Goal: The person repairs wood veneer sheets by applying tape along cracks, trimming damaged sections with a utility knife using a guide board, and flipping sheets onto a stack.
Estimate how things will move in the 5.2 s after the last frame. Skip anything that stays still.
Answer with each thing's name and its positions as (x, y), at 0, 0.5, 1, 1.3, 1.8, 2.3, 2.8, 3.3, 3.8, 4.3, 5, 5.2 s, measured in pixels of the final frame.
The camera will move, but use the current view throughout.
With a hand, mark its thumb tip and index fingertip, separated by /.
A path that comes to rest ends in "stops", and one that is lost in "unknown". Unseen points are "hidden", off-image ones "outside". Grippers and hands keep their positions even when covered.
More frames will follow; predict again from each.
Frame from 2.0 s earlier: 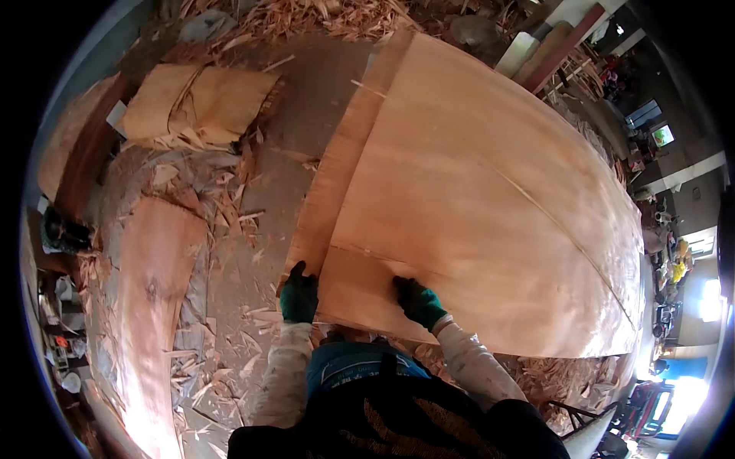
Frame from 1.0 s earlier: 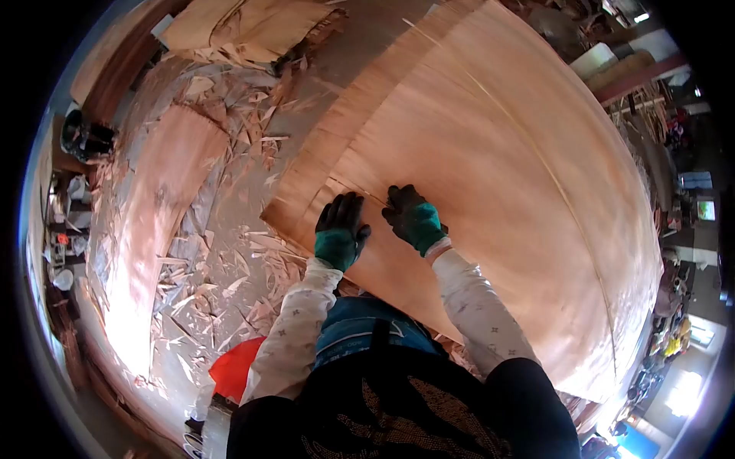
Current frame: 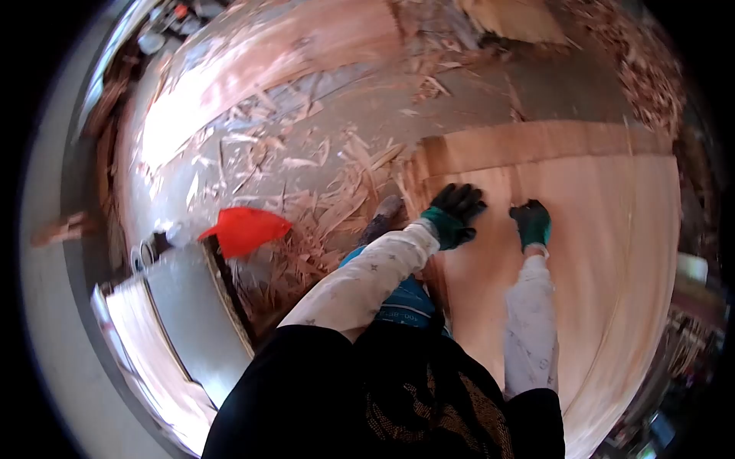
dark utility knife: hidden (519, 218) (410, 246) (413, 241) (418, 225) (480, 244) (535, 239) (535, 226) (543, 216) (530, 220) (518, 214) (523, 209)
thin veneer strip: hidden hidden hidden hidden (388, 198) (409, 186) (516, 275) (524, 215) (519, 227) (523, 201) hidden hidden
left hand: (473, 232)/(483, 206) (390, 194)/(384, 191) (390, 173)/(395, 182) (405, 180)/(406, 188) (371, 184)/(379, 186) (404, 198)/(414, 188) (472, 220)/(480, 206) (503, 221)/(526, 209) (500, 212)/(520, 207) (487, 194)/(512, 187) (494, 217)/(515, 208) (493, 216)/(511, 209)
right hand: (511, 208)/(520, 208) (507, 226)/(514, 208) (405, 234)/(403, 234) (409, 229)/(406, 232) (410, 222)/(406, 226) (458, 255)/(458, 244) (524, 243)/(522, 242) (528, 230)/(524, 234) (547, 225)/(549, 225) (520, 224)/(516, 228) (515, 219)/(513, 222) (523, 216)/(523, 217)

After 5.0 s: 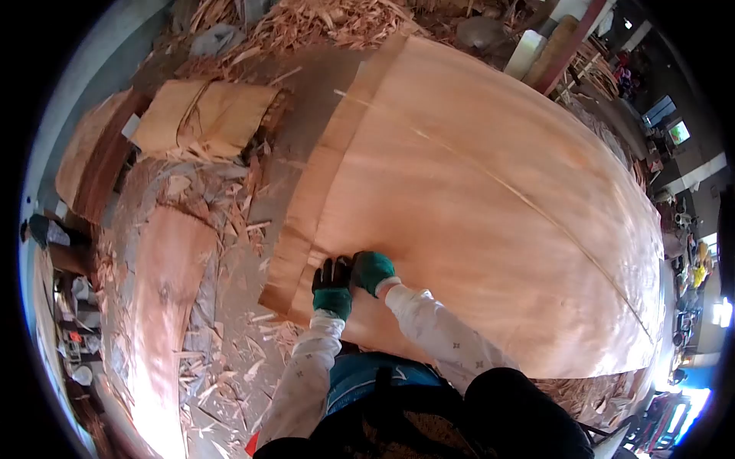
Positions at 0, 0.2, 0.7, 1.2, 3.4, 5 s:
dark utility knife: (354, 262) (348, 258) (424, 325) hidden hidden outside
left hand: (344, 285)/(346, 263) (345, 284)/(347, 265) (345, 291)/(347, 264) (362, 236)/(357, 207) unknown
right hand: (356, 267)/(359, 268) (352, 263)/(356, 261) (423, 337)/(420, 342) (412, 452)/(414, 445) unknown

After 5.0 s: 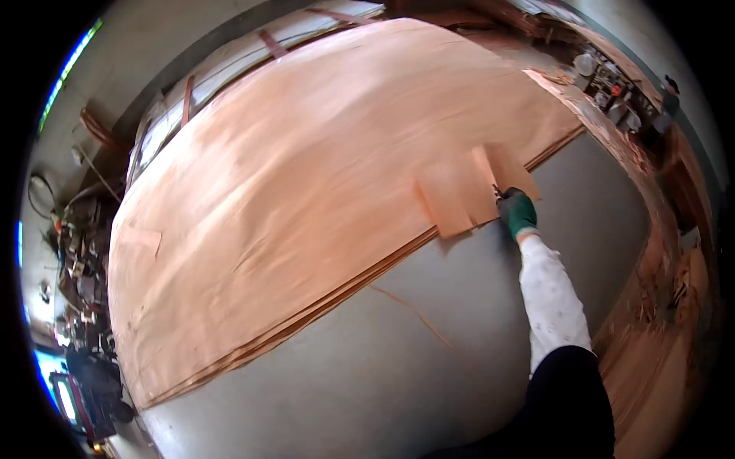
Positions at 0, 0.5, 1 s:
dark utility knife: (498, 193) (438, 221) (361, 257)
rectangular veneer scrap: (473, 189) (325, 113) (287, 165)
left hand: (235, 449)/(228, 443) (307, 312)/(294, 288) (309, 298)/(300, 278)
right hand: (499, 200)/(503, 199) (332, 157)/(339, 159) (367, 264)/(357, 245)

